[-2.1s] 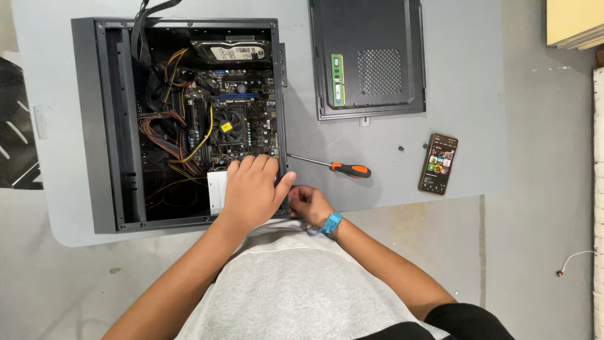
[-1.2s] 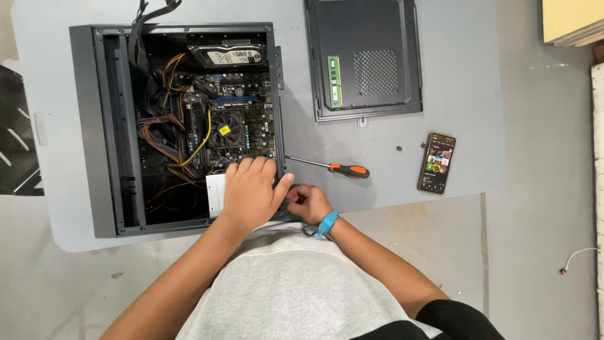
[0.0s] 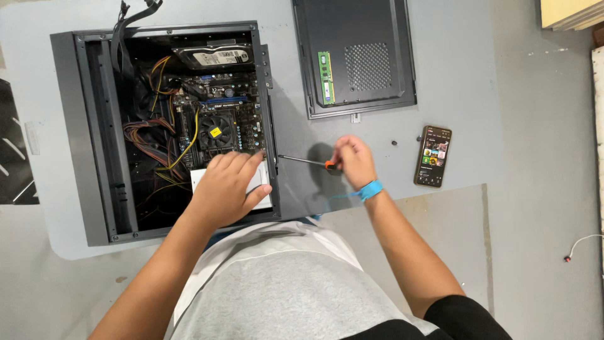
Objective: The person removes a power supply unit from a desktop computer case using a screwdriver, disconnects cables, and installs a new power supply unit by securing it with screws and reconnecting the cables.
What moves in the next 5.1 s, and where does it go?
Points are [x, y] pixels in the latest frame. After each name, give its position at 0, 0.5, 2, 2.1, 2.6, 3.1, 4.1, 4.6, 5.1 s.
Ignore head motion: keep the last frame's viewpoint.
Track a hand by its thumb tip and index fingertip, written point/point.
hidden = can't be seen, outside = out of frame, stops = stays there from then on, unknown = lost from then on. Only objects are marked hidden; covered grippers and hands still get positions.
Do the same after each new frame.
gray power supply unit with colored wires: [229, 189] [234, 180] [246, 145] [270, 124] [374, 52] [353, 36] hidden hidden [515, 80]
left hand: [269, 187]/[261, 155] [245, 210]/[242, 153] [180, 238]/[125, 84] [90, 196]/[58, 35] [190, 200]/[188, 191] [106, 166]/[111, 174] [124, 177]/[120, 166] [132, 142]/[118, 78] [184, 193]/[252, 145]
right hand: [341, 145]/[335, 150] [358, 100]/[359, 106] [283, 207]/[277, 134] [301, 187]/[298, 119] [372, 125]/[334, 72] [350, 106]/[314, 66] [479, 66]/[484, 42] [577, 122]/[537, 150] [595, 212]/[525, 21]

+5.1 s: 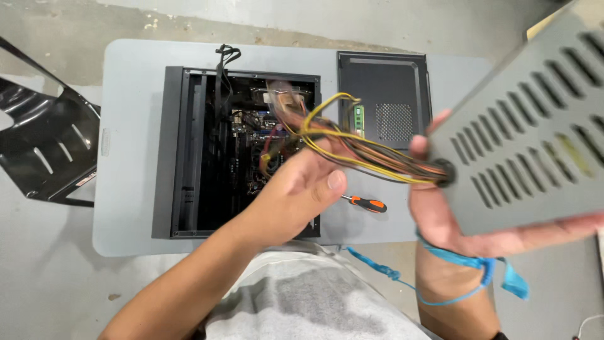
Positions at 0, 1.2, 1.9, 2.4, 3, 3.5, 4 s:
gray power supply unit with colored wires: [533, 142] outside [131, 142] [156, 160] [138, 153] stops
left hand: [339, 176]/[364, 158] outside [103, 163]/[80, 154] [131, 179]/[126, 180] [125, 190]/[96, 210] [347, 291]/[359, 289] [380, 261]/[378, 274]
right hand: [594, 221]/[541, 106] [332, 194]/[320, 171] [378, 206]/[370, 199] [357, 243]/[374, 244] [334, 295]/[326, 300] [417, 281]/[419, 280] unknown

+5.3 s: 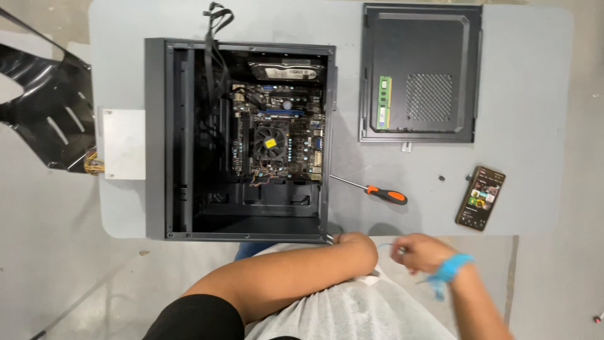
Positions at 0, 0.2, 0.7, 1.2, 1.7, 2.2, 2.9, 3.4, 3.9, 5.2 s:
bunch of flat black cables: [211, 47] [211, 47] [211, 47] [211, 47] [211, 47] [211, 47] [211, 47] [211, 47] [211, 47] [221, 60]
left hand: [365, 271]/[355, 261] [350, 257]/[351, 244] [423, 246]/[410, 241] [370, 267]/[370, 252] [371, 266]/[385, 261] [300, 220]/[301, 216] [278, 209]/[275, 199] [272, 211]/[273, 205] [176, 176]/[178, 174] [185, 183]/[189, 184]
right hand: [395, 257]/[398, 262] [388, 253]/[384, 251] [475, 247]/[473, 240] [372, 234]/[366, 247] [380, 214]/[373, 217] [354, 177]/[351, 171] [339, 166]/[343, 166] [346, 171]/[347, 155] [310, 207]/[305, 200] [211, 121]/[216, 108]

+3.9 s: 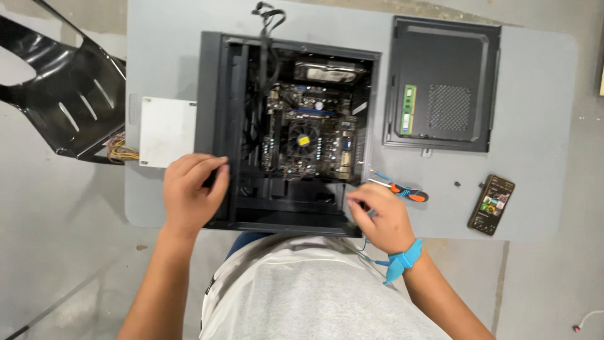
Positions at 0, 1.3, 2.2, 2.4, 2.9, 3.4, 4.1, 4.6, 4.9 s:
bunch of flat black cables: [267, 45] [269, 59] [195, 162] [141, 174] [223, 157] [267, 171] [208, 49] [254, 40] [267, 55]
left hand: [225, 165]/[228, 163] [232, 173]/[234, 174] [193, 139]/[211, 134] [87, 132]/[100, 132] [256, 196]/[250, 198] [267, 194]/[271, 179] [220, 62]/[235, 57] [249, 1]/[232, 18] [216, 4]/[208, 28]
right hand: [348, 202]/[344, 196] [251, 116]/[255, 104] [237, 198]/[237, 179] [280, 196]/[277, 184] [246, 212]/[255, 159] [263, 200]/[269, 198] [305, 216]/[308, 211] [311, 213]/[315, 210] [311, 213]/[315, 211]

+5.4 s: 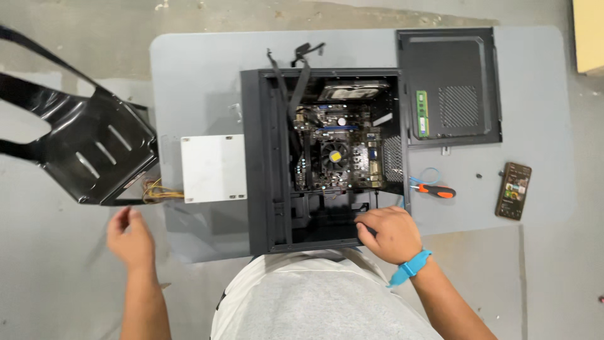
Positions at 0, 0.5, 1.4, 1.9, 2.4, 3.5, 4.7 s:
gray power supply unit with colored wires: [213, 168] [213, 168] [213, 168] [208, 165] [173, 167] [326, 215] [343, 219]
left hand: [134, 212]/[128, 206] [180, 199]/[180, 188] [198, 189]/[163, 159] [247, 182]/[198, 150] [182, 184]/[132, 150] [358, 280]/[294, 164] [405, 225]/[354, 172]
right hand: [359, 225]/[357, 223] [349, 168]/[348, 167] [345, 205]/[339, 203] [345, 207]/[342, 203] [347, 204]/[344, 201] [456, 176]/[447, 161] [381, 230]/[383, 182]

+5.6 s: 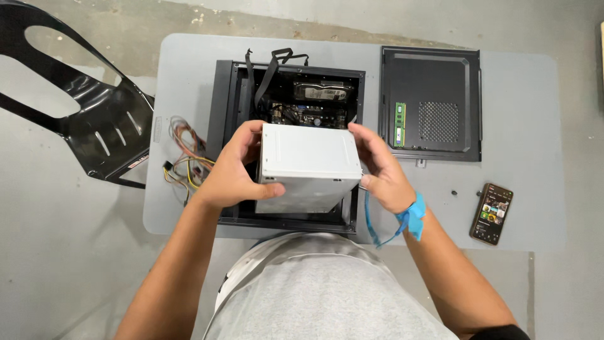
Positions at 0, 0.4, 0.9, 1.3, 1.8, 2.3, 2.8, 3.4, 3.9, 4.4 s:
gray power supply unit with colored wires: [308, 168] [313, 185] [319, 197] [322, 195] [330, 189] [332, 195] [323, 195] [309, 199] stops
left hand: [284, 197]/[273, 131] [292, 216]/[288, 155] [300, 231]/[308, 162] [244, 191]/[257, 162] [163, 138]/[176, 136] [117, 118]/[97, 119] [232, 48]/[232, 51] [313, 122]/[304, 130] [289, 121]/[281, 126] [278, 123]/[278, 127]
right hand: [356, 181]/[348, 128] [338, 214]/[330, 157] [338, 223]/[332, 173] [346, 221]/[339, 172] [367, 213]/[367, 155] [371, 214]/[377, 156] [355, 222]/[351, 164] [330, 226]/[322, 176] [331, 232]/[322, 182] [337, 224]/[321, 181]

